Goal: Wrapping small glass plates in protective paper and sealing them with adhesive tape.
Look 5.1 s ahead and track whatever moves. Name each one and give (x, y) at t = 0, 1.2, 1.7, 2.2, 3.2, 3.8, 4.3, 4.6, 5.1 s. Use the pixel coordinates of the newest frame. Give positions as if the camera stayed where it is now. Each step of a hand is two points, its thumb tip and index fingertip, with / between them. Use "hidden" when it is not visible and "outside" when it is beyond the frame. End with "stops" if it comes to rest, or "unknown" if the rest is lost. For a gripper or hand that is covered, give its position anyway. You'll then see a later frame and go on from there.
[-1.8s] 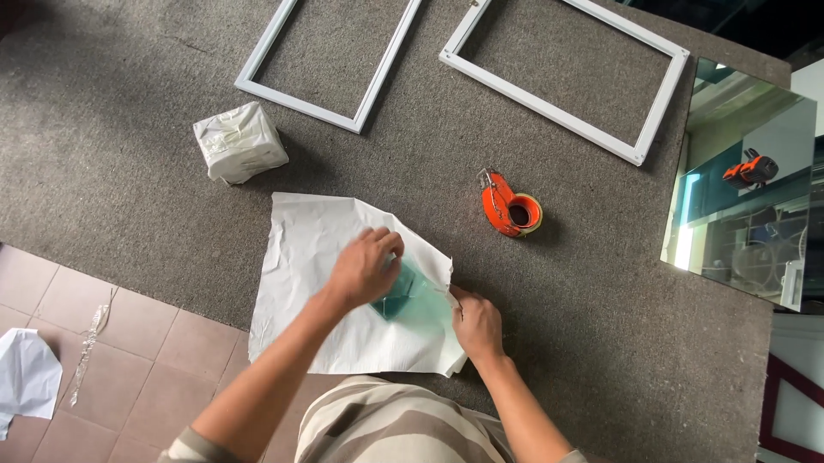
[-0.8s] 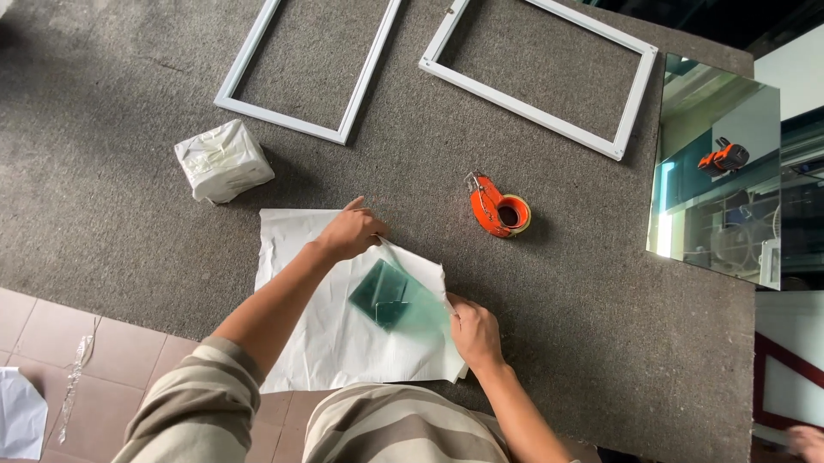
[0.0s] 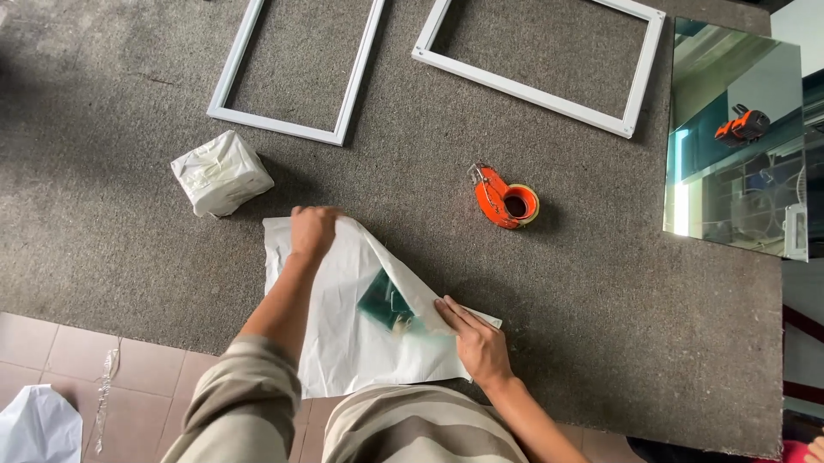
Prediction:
white wrapping paper sheet: (360, 315) (351, 314) (343, 320) (348, 308) (373, 296) stops
stack of small green glass plates: (386, 301) (377, 311) (371, 314) (371, 314) (371, 314) (375, 279) hidden hidden hidden
left hand: (332, 216)/(345, 220) (409, 323)/(364, 299) (307, 370)/(304, 403) (324, 340)/(325, 354) (356, 282)/(358, 290) (379, 308)/(347, 302) (380, 312)/(342, 299) (333, 297)/(329, 289) (339, 285)/(316, 272)
right hand: (465, 326)/(438, 305) (477, 320)/(470, 290) (406, 327)/(393, 313) (387, 348)/(388, 311) (395, 301)/(404, 301) (371, 303)/(377, 271) (368, 278)/(388, 279) (370, 275)/(382, 262) (367, 278)/(383, 280)

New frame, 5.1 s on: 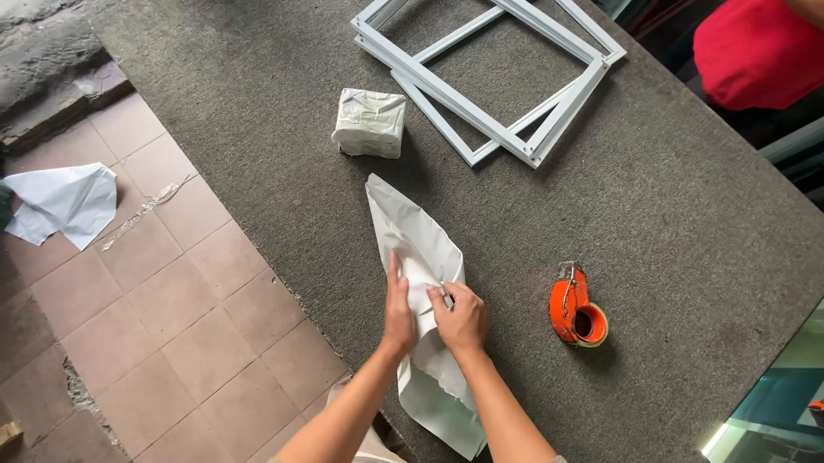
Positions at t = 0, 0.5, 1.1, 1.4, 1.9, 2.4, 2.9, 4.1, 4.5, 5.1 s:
white wrapping paper sheet: (422, 302) (422, 308) (430, 293) (430, 299) (426, 301) (425, 302) (423, 301) (424, 304) (431, 305) (436, 323)
left hand: (405, 275)/(392, 250) (390, 221)/(393, 213) (431, 298)/(395, 280) (435, 305)/(394, 279) (435, 305)/(396, 277) (427, 306)/(398, 271) (415, 301)/(405, 276) (432, 323)/(427, 289) (435, 319)/(427, 293) (431, 313)/(401, 281)
right hand: (431, 288)/(440, 299) (431, 290)/(442, 305) (438, 285)/(452, 309) (460, 291)/(494, 261) (431, 281)/(455, 267) (429, 290)/(439, 273) (432, 288)/(431, 276) (442, 273)/(438, 281) (455, 217)/(422, 229) (422, 241)/(413, 282)

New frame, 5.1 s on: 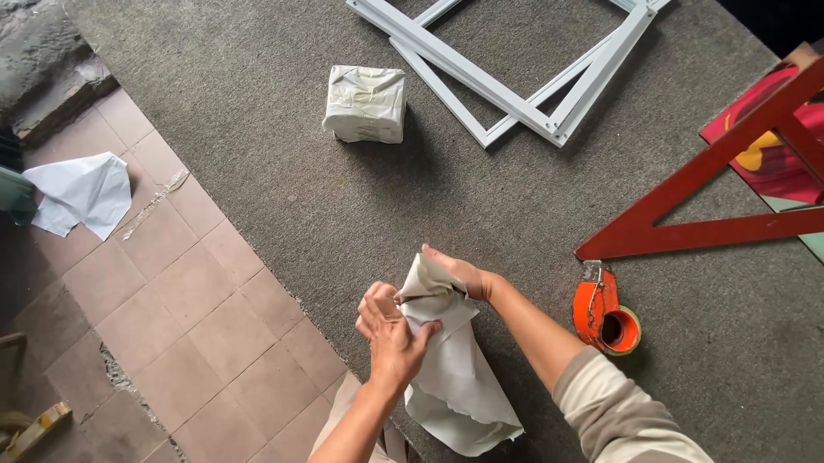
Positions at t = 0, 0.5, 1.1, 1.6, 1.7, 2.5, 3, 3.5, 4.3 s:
white wrapping paper sheet: (440, 337) (443, 377) (442, 367) (414, 336) (413, 338) (412, 358) (421, 358) (414, 352) (435, 346)
left hand: (435, 325)/(400, 291) (424, 336)/(428, 310) (465, 278)/(462, 311) (345, 381)/(367, 388) (343, 370)/(368, 361) (405, 389)/(408, 361) (417, 345)/(397, 348) (422, 338)/(421, 342) (412, 401)/(440, 360)
right hand: (423, 244)/(415, 289) (424, 400)/(427, 332) (416, 398)/(427, 361) (408, 420)/(424, 380) (409, 413)/(421, 382) (407, 393)/(433, 357) (415, 392)/(447, 338) (410, 391)/(430, 352) (424, 393)/(460, 326)

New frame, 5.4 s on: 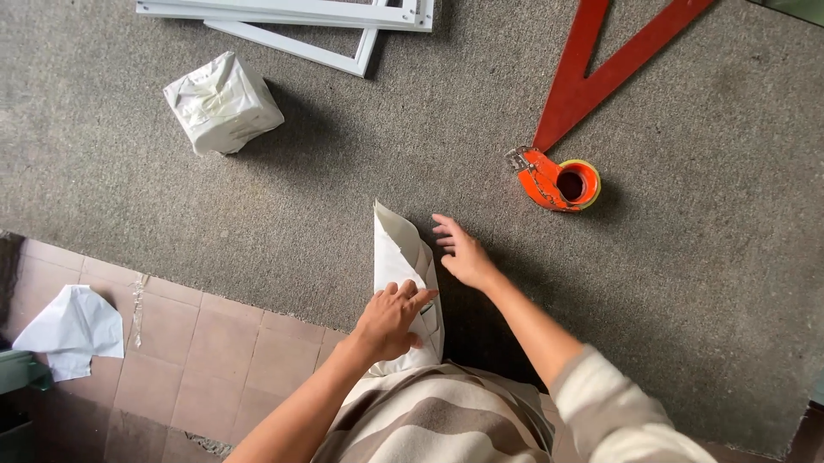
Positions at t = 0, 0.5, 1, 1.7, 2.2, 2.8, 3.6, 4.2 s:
white wrapping paper sheet: (407, 289) (406, 292) (410, 298) (417, 310) (411, 323) (411, 324) (408, 326) (404, 324)
left hand: (421, 345)/(431, 298) (420, 346)/(430, 300) (421, 345)/(427, 295) (418, 343)/(416, 290) (420, 316)/(389, 268) (412, 321)/(405, 299) (403, 308)/(402, 302) (404, 261)/(410, 265)
right hand: (448, 261)/(430, 220) (426, 238)/(404, 225) (398, 278)/(389, 255) (403, 279)/(399, 291) (406, 289)/(400, 295) (422, 326)/(430, 272) (408, 349)/(433, 283) (405, 350)/(436, 276)

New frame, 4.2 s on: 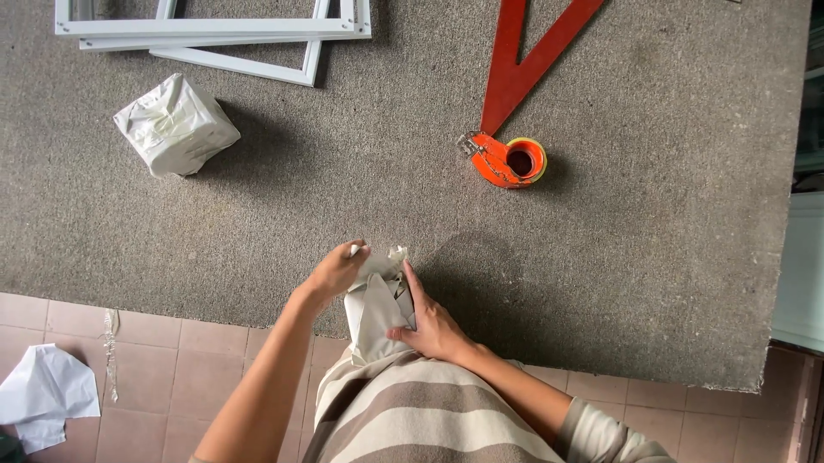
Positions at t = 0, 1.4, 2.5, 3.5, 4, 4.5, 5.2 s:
white wrapping paper sheet: (380, 309) (388, 311) (394, 305) (383, 326) (374, 323) (375, 318) (365, 318)
orange tape dispenser: (505, 161) (505, 161) (505, 161) (517, 307) (460, 337) (514, 366) (404, 328)
left hand: (372, 249)/(379, 254) (404, 269)/(388, 302) (403, 335)/(402, 302) (392, 329)/(393, 308) (389, 331)/(389, 312) (389, 330)/(389, 312) (387, 328)/(389, 304)
right hand: (382, 331)/(403, 258) (384, 334)/(407, 272) (405, 306)/(412, 306) (543, 335)/(517, 337) (484, 374)/(458, 368) (534, 422)/(495, 409) (417, 327)/(407, 335)

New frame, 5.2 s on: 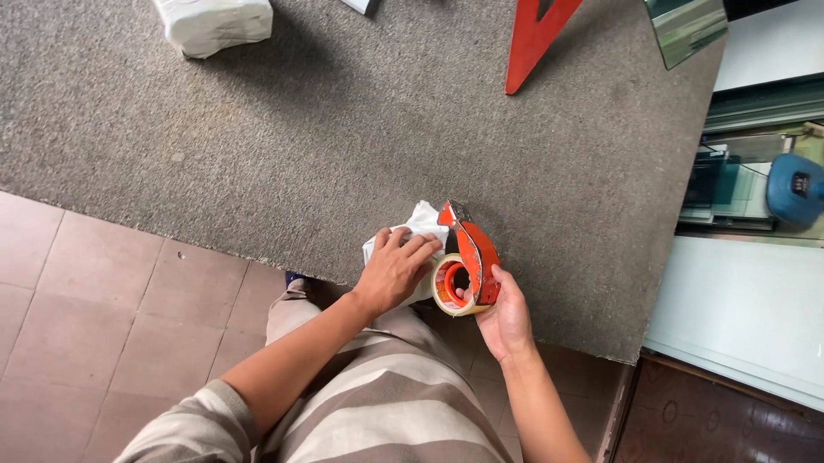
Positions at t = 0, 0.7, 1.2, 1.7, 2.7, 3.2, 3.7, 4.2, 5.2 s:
white wrapping paper sheet: (409, 255) (405, 257) (399, 259) (405, 257) (395, 263) (402, 258) (395, 260) (401, 259) (433, 250)
orange tape dispenser: (466, 264) (463, 267) (453, 264) (468, 252) (443, 240) (449, 228) (437, 231) (439, 237) (453, 353)
left hand: (429, 268)/(439, 244) (427, 271)/(440, 245) (428, 268)/(441, 245) (426, 272)/(426, 245) (422, 267)/(416, 227) (426, 269)/(419, 228) (424, 267)/(404, 208) (423, 270)/(419, 245) (440, 260)/(426, 247)
right hand: (493, 261)/(473, 270) (482, 262)/(473, 261) (475, 261)/(465, 261) (492, 251)/(480, 248) (463, 231)/(454, 234) (475, 219)/(461, 225) (460, 224)/(445, 226) (462, 225)/(446, 232) (461, 373)/(470, 398)

